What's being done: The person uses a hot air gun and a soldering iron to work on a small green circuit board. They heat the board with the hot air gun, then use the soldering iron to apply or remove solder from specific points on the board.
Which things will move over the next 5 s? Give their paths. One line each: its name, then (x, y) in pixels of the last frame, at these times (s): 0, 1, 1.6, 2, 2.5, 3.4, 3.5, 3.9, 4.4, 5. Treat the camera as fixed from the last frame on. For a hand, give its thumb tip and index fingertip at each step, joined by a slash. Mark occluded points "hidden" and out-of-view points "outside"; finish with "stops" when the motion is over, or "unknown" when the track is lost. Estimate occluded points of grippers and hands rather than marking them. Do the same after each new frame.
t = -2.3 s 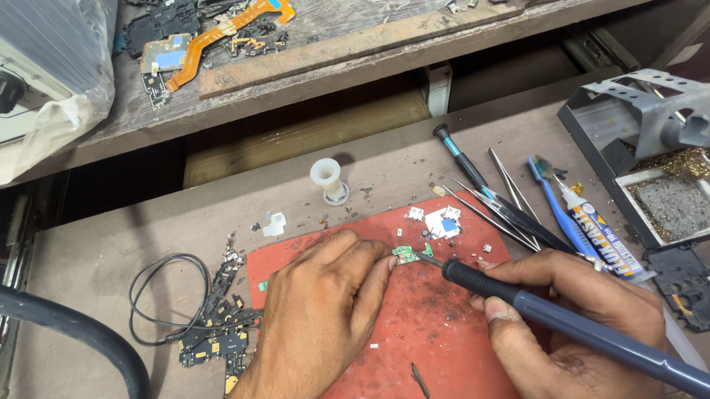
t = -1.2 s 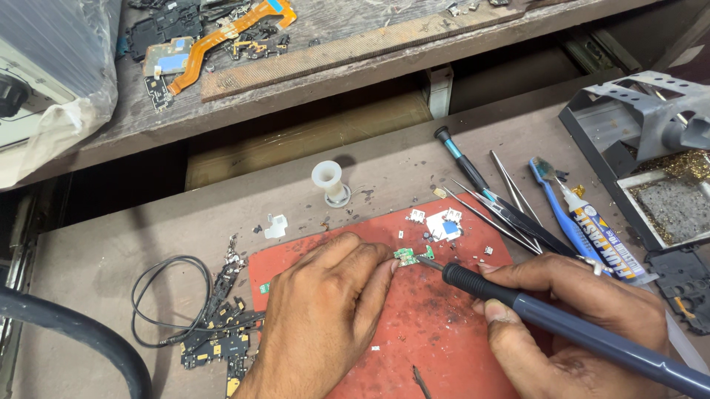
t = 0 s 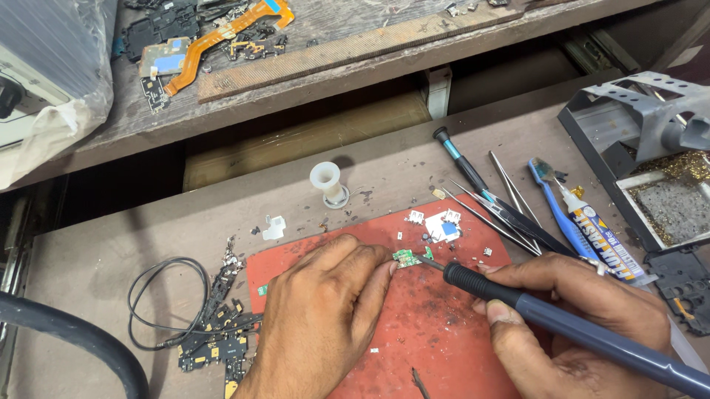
blue soldering iron with black grip: (555, 318) (556, 318) (559, 315) (558, 314) (558, 313) (549, 309) (547, 306) (543, 299) (531, 305) (514, 316)
right hand: (500, 304)/(493, 280) (500, 302)/(496, 281) (506, 296)/(502, 277) (507, 297)/(502, 276) (505, 296)/(502, 276) (493, 292)/(494, 260) (490, 294)/(493, 254) (486, 287)/(494, 246) (479, 283)/(479, 251) (460, 293)/(461, 273)

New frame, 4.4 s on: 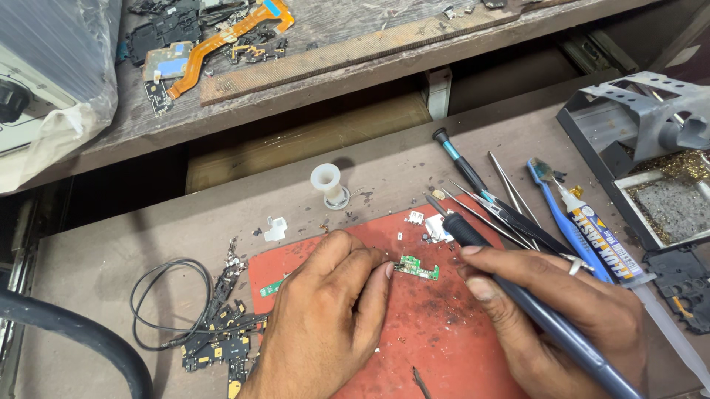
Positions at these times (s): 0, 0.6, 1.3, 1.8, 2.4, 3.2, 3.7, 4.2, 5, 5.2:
blue soldering iron with black grip: (529, 304) (512, 315) (501, 321) (499, 320) (498, 318) (511, 314) (535, 302) (535, 331) (555, 348) (552, 349)
small green circuit board: (414, 266) (411, 262) (412, 261) (412, 261) (411, 259) (404, 256) stops
left hand: (385, 273)/(382, 266) (383, 267)/(377, 263) (390, 276)/(385, 266) (398, 277)/(389, 268) stops
right hand: (478, 282)/(478, 251) (459, 293)/(460, 272) (475, 299)/(451, 270) (473, 299)/(448, 271) (482, 294)/(461, 264) (480, 291)/(470, 265) (495, 287)/(501, 233) (483, 305)/(490, 283) (497, 316)/(503, 299) (494, 319)/(501, 303)

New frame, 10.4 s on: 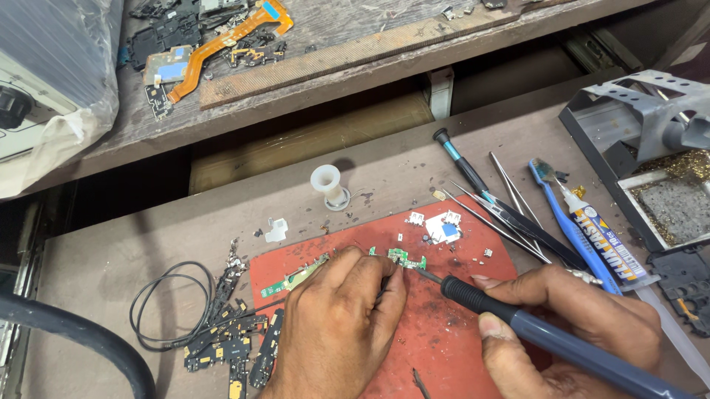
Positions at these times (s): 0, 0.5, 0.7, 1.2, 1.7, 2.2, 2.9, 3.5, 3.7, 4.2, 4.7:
blue soldering iron with black grip: (550, 339) (557, 336) (554, 337) (552, 341) (555, 340) (557, 332) (560, 330) (563, 316) (537, 314) (542, 307) (555, 266)
small green circuit board: (401, 257) (401, 257) (401, 257) (401, 258) (401, 257) (402, 259) (400, 264) (412, 267) (423, 270) (436, 277) (419, 248)
left hand: (400, 275)/(382, 280) (399, 277)/(383, 279) (400, 275)/(382, 280) (400, 277)/(384, 279) (400, 276)/(382, 279) (401, 276)/(383, 281) (378, 273)/(377, 262) (386, 272)/(383, 263) (398, 279)/(392, 266) (410, 295)/(409, 277) (390, 280)/(388, 260)
right hand: (494, 315)/(499, 299) (503, 313)/(507, 297) (497, 313)/(502, 299) (496, 316)/(501, 301) (496, 313)/(503, 302) (505, 309)/(512, 292) (507, 308)/(513, 289) (506, 287)/(514, 252) (474, 289)/(481, 255) (460, 293)/(471, 249) (458, 254)/(464, 215)

